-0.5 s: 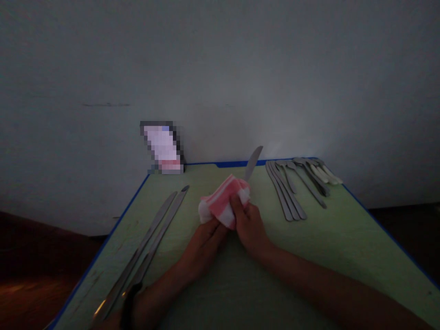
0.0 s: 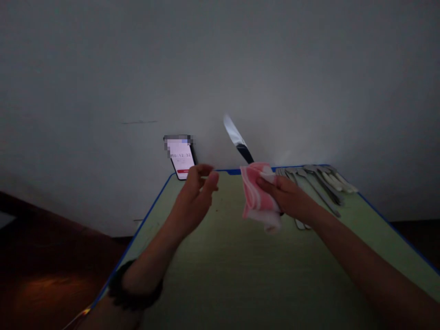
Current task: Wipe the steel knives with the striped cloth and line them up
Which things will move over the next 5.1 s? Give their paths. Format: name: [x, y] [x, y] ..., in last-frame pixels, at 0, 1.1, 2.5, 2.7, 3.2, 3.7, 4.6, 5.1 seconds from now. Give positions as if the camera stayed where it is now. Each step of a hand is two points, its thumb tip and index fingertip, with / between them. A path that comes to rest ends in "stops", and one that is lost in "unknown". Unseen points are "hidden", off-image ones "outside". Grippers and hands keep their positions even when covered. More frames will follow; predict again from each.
pink and white striped cloth: [260, 195] [276, 220] [309, 213] [311, 224] [313, 215] [289, 232] [273, 214] [288, 164]
steel table knife: [247, 158] [251, 193] [244, 185] [250, 191] [249, 187] [277, 213] [261, 196] [288, 191]
left hand: [216, 175]/[215, 172] [231, 188]/[234, 192] [206, 180]/[199, 194] [215, 185]/[207, 198] [211, 182]/[202, 196] [245, 202]/[240, 209] [241, 183]/[239, 187] [298, 218]/[297, 240]
right hand: [256, 181]/[259, 197] [271, 208]/[272, 214] [291, 196]/[306, 217] [291, 207]/[310, 224] [300, 204]/[309, 216] [282, 218]/[297, 228] [265, 199]/[270, 209] [298, 150]/[286, 165]

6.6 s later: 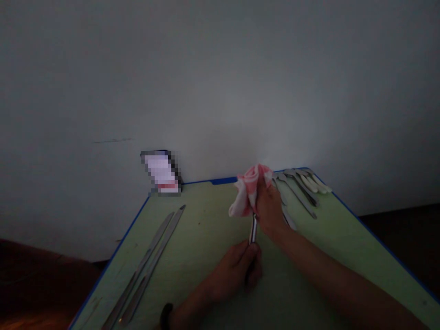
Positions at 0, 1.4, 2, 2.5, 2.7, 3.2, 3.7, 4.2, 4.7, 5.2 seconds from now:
pink and white striped cloth: [249, 189] [217, 197] stops
steel table knife: [254, 227] [261, 213] [291, 206] [273, 211] [256, 213] [274, 197] [280, 201] stops
left hand: [257, 243]/[258, 266] [261, 225]/[263, 249] [264, 220]/[259, 208] [263, 186]/[263, 195] [261, 189]/[257, 193] [266, 174]/[261, 178] [271, 179]/[263, 174] [268, 180]/[267, 181] [270, 180]/[265, 179] [267, 187]/[263, 179]
right hand: [258, 179]/[251, 194] [257, 200]/[258, 209] [284, 196]/[281, 198] [277, 208]/[275, 209] [286, 216]/[282, 208] [283, 224]/[281, 205] [295, 232]/[289, 212] [294, 229]/[287, 212] [291, 229]/[286, 213] [288, 230]/[287, 211]

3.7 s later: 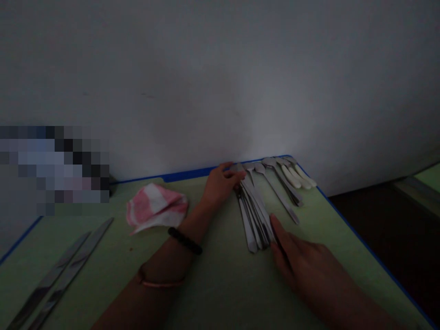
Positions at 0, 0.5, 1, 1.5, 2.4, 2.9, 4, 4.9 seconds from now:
left hand: [245, 173]/[236, 165] [242, 173]/[241, 174] [244, 174]/[239, 171] [239, 184]/[236, 172] [248, 217]/[245, 188] [250, 216]/[243, 187] [251, 221]/[236, 189] [256, 243]/[262, 214]
right hand: [273, 249]/[266, 218] [272, 242]/[264, 217] [268, 242]/[263, 218] [264, 245]/[264, 215] [268, 245]/[263, 218] [270, 241]/[261, 217] [273, 239]/[261, 222] [281, 234]/[265, 226]

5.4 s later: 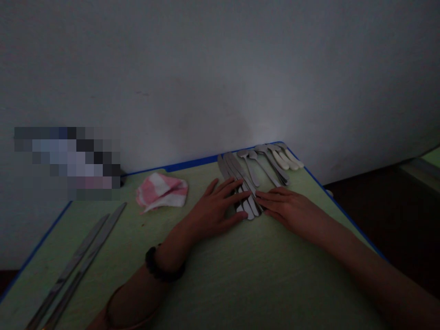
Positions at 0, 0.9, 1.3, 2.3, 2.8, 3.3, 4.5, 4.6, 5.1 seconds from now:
pink and white striped cloth: [162, 192] [162, 192] [162, 192] [162, 192] [167, 212] [190, 183] [206, 180] [209, 180] [200, 171]
steel table knife: [247, 183] [250, 182] [249, 184] [191, 231] stops
steel table knife: [71, 266] [71, 266] [71, 266] [71, 266] [70, 284] [78, 274] [153, 235] [151, 236] [148, 225]
left hand: [245, 216]/[251, 194] [255, 221]/[252, 189] [259, 216]/[250, 188] [101, 238]/[102, 233] [91, 258]/[80, 264] [84, 233]/[99, 234] [140, 251]/[154, 239] [140, 246]/[153, 236] [149, 223]/[156, 224]
right hand: [266, 210]/[253, 202] [267, 210]/[256, 199] [265, 211]/[255, 200] [175, 226]/[163, 196] [175, 225]/[168, 208] [181, 185]/[186, 179] [198, 177]/[206, 175] [200, 176]/[210, 174] [197, 167]/[200, 166]

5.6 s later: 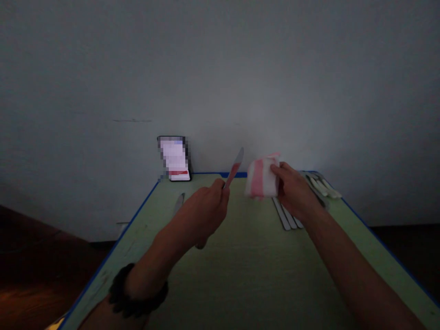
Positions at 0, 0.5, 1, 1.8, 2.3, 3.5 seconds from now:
pink and white striped cloth: [263, 177] [259, 185] [281, 172] [274, 162] hidden [248, 185]
steel table knife: [223, 194] [246, 205] [257, 204] [263, 200] [255, 199] [254, 199]
left hand: [228, 192]/[225, 197] [244, 215]/[245, 212] [256, 216]/[247, 230] [261, 217]/[255, 225] [253, 214]/[246, 221] [256, 215]/[252, 228]
right hand: [272, 164]/[269, 168] [257, 181]/[259, 187] [288, 160]/[275, 159] [290, 158]/[279, 155] unknown

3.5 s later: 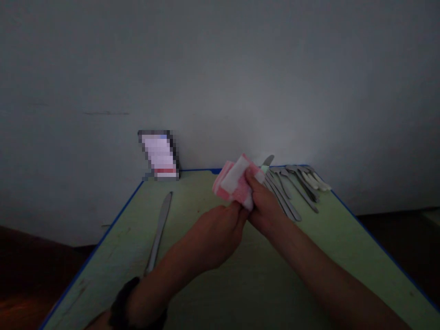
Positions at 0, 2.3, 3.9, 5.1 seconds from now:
pink and white striped cloth: [237, 182] [244, 170] [235, 202] hidden
steel table knife: [242, 196] [242, 207] [243, 204] [238, 213]
left hand: [245, 213]/[242, 226] [243, 223]/[245, 229] [243, 222]/[249, 230] [241, 228]/[240, 249]
right hand: [247, 170]/[240, 172] [249, 153]/[243, 158] [244, 185]/[237, 192] unknown

